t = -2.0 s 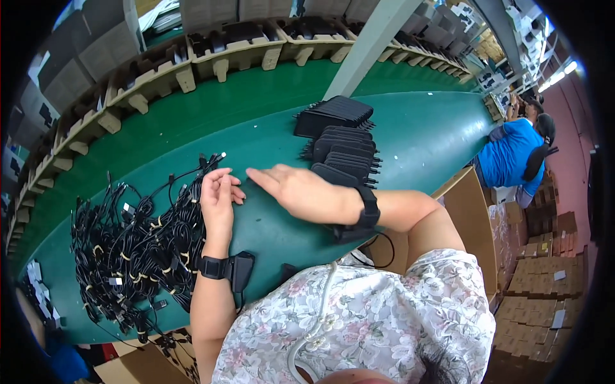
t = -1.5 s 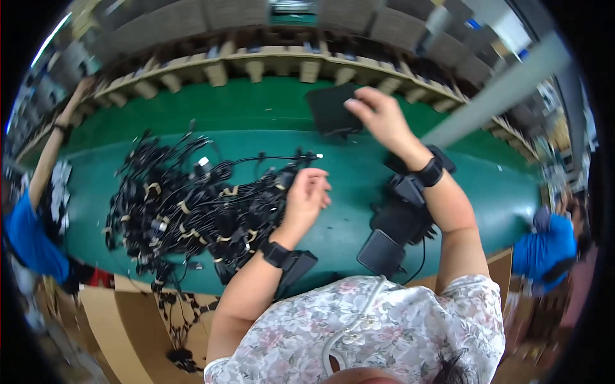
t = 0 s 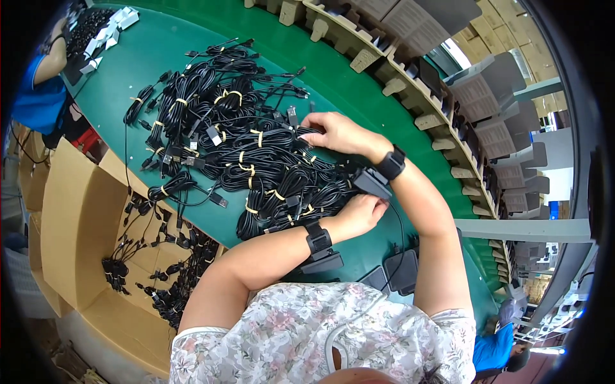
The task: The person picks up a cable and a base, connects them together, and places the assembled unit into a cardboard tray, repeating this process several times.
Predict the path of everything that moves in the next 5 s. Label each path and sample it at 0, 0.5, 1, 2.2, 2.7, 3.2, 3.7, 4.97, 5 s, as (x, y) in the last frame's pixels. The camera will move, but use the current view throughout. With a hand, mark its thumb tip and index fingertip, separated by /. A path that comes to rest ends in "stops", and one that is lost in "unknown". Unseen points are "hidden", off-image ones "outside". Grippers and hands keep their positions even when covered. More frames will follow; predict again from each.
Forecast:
bundled black USB cable: (296, 133) (387, 155) (436, 184) (389, 196) (384, 196) (431, 140) hidden hidden hidden
left hand: (386, 207)/(385, 205) (392, 214)/(393, 206) (387, 207)/(391, 198) (391, 178)/(394, 172) (389, 172)/(396, 170) (384, 180)/(385, 171) (381, 190)/(382, 181) (366, 192)/(373, 183) (365, 192)/(372, 183)
right hand: (307, 139)/(307, 131) (412, 163)/(412, 151) (436, 200)/(440, 183) (380, 201)/(384, 180) (382, 213)/(379, 194) (429, 147)/(431, 132) (442, 81)/(451, 82) (434, 93)/(433, 89) (433, 92)/(433, 90)

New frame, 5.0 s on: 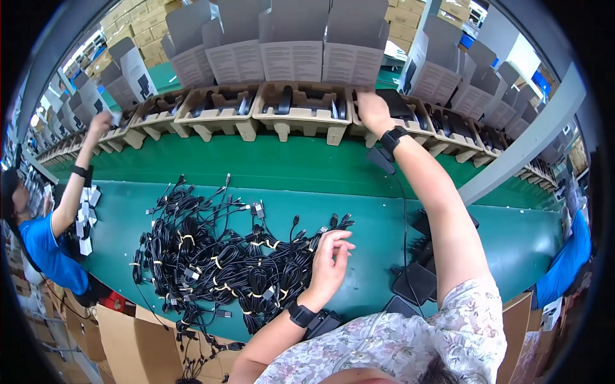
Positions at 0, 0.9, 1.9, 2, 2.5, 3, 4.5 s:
black square base: (393, 102) (398, 105) (415, 120) (415, 120) hidden hidden hidden
black square base: (414, 283) (414, 283) (394, 211) (373, 216) (358, 89) hidden hidden
left hand: (345, 245)/(347, 233) (341, 244)/(345, 234) (354, 242)/(350, 227) (358, 243)/(354, 227) (360, 249)/(360, 241) (366, 248)/(364, 241) (373, 240)/(369, 229)
right hand: (358, 100)/(357, 98) (384, 108)/(386, 98) (404, 196)/(406, 190) (391, 192)/(390, 189) (359, 66)/(367, 61) (336, 84)/(341, 78) (301, 187)/(290, 176)

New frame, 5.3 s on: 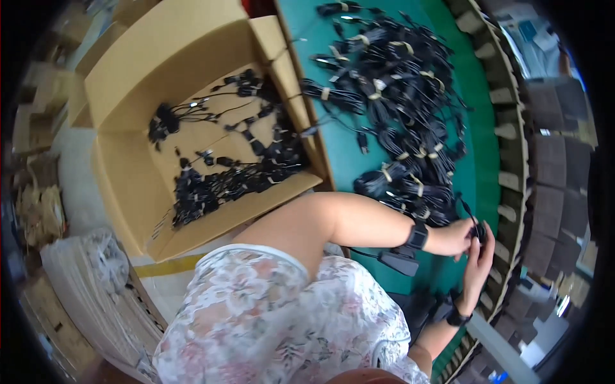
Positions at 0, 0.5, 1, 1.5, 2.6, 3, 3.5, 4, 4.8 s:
bundled black USB cable: (478, 231) (538, 237) hidden hidden hidden hidden hidden hidden hidden
black square base: (417, 309) (417, 309) (417, 309) (417, 309) (417, 309) (417, 309) (417, 309) (419, 301) (412, 296)
dark textured square base: (391, 305) (391, 305) (391, 305) (391, 305) (391, 305) (399, 295) (402, 299) (403, 276) (403, 276)
left hand: (469, 244)/(478, 232) (452, 247)/(469, 228) (448, 249)/(463, 236) (448, 250)/(462, 241) (451, 241)/(457, 239) (494, 284)/(507, 280) unknown
right hand: (478, 239)/(482, 225) (536, 234)/(543, 232) (528, 203)/(528, 207) (530, 208)/(529, 215) (394, 312)/(412, 300) (389, 292)/(402, 283) (401, 300)/(412, 296) (422, 306)/(433, 300) (406, 301)/(413, 295)

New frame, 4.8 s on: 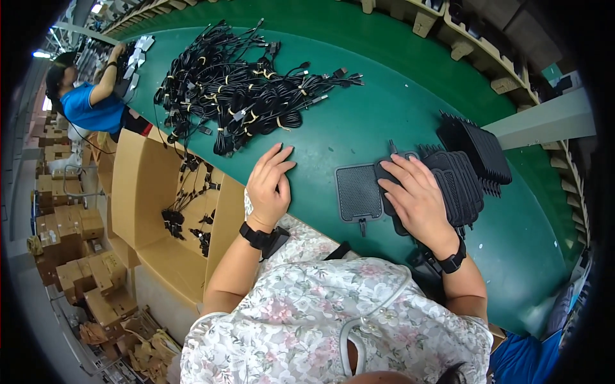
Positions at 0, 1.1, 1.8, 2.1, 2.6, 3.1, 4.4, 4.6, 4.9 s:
black square base: (397, 184) (384, 125) (380, 121) (380, 121) (380, 121) (380, 121) (380, 121) (384, 120) (366, 134)
left hand: (281, 172)/(291, 165) (296, 175)/(305, 170) (314, 179)/(316, 168) (318, 192)/(321, 178) (318, 192)/(322, 178) (295, 184)/(305, 180) (295, 169)/(303, 166) (298, 168)/(305, 164) (326, 134)/(328, 116)
right hand: (393, 194)/(388, 182) (356, 140)/(344, 120) (371, 135)/(356, 116) (370, 144)/(359, 125) (373, 143)/(363, 123) (357, 148)/(350, 124) (391, 105)/(406, 87) (389, 100)/(412, 92) (367, 105)/(385, 82)

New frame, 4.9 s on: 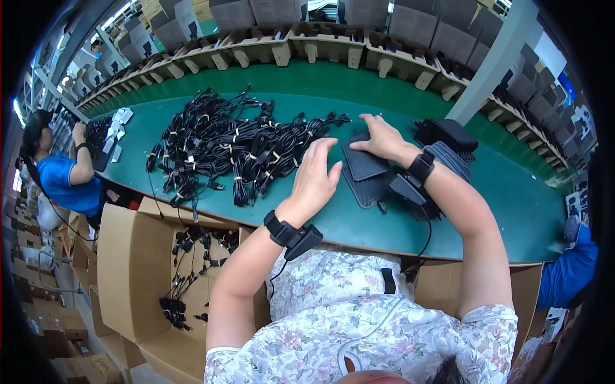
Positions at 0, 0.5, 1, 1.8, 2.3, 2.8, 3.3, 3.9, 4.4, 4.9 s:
black square base: (364, 158) (336, 114) (408, 26) (426, 53) hidden hidden hidden hidden hidden hidden
bundled black USB cable: hidden hidden hidden hidden hidden (285, 155) (336, 89) (400, 46) hidden hidden
left hand: (338, 163)/(336, 146) (350, 154)/(350, 151) (262, 163)/(256, 131) (259, 163)/(252, 136) (262, 159)/(255, 130) (254, 147)/(251, 126) (329, 149)/(334, 158) (260, 133)/(257, 122) (255, 143)/(251, 132) (252, 141)/(249, 133)
right hand: (355, 139)/(363, 116) (352, 111)/(352, 89) (419, 28)/(425, 29) (436, 54)/(444, 58) (300, 116)/(298, 112) (295, 157)/(290, 144) (339, 87)/(330, 89) (403, 52)/(400, 42) (418, 46)/(421, 45) (416, 54)/(418, 53)

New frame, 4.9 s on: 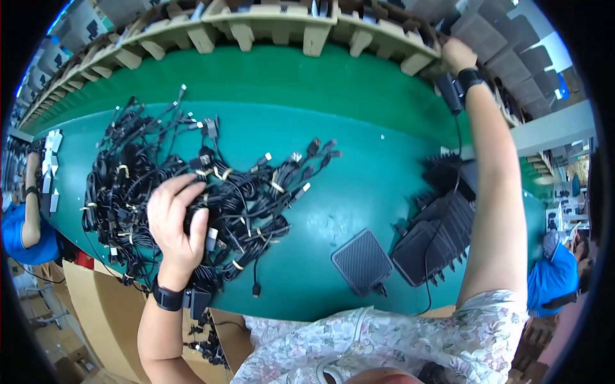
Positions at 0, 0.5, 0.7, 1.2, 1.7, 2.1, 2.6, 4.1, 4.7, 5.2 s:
dark textured square base: (362, 261) (362, 261) (362, 261) (376, 276) (452, 27) (436, 18) hidden hidden hidden hidden
bundled black USB cable: hidden hidden hidden hidden hidden hidden hidden (319, 162) (359, 232) (455, 36)
left hand: (206, 207)/(199, 188) (210, 194)/(208, 178) (201, 198)/(198, 183) (209, 191)/(204, 177) (211, 198)/(204, 184) (208, 203)/(201, 187) (216, 195)/(208, 186) (346, 224)/(346, 209) (333, 230)/(334, 226) (210, 186)/(199, 174)
right hand: (440, 44)/(441, 42) (449, 46)/(452, 39) (368, 211)/(371, 156) (366, 277)/(350, 249) (470, 14)/(473, 10) (452, 15)/(459, 17) (379, 17)/(375, 10) (328, 164)/(325, 142) (357, 260)/(344, 236) (464, 47)/(457, 27)

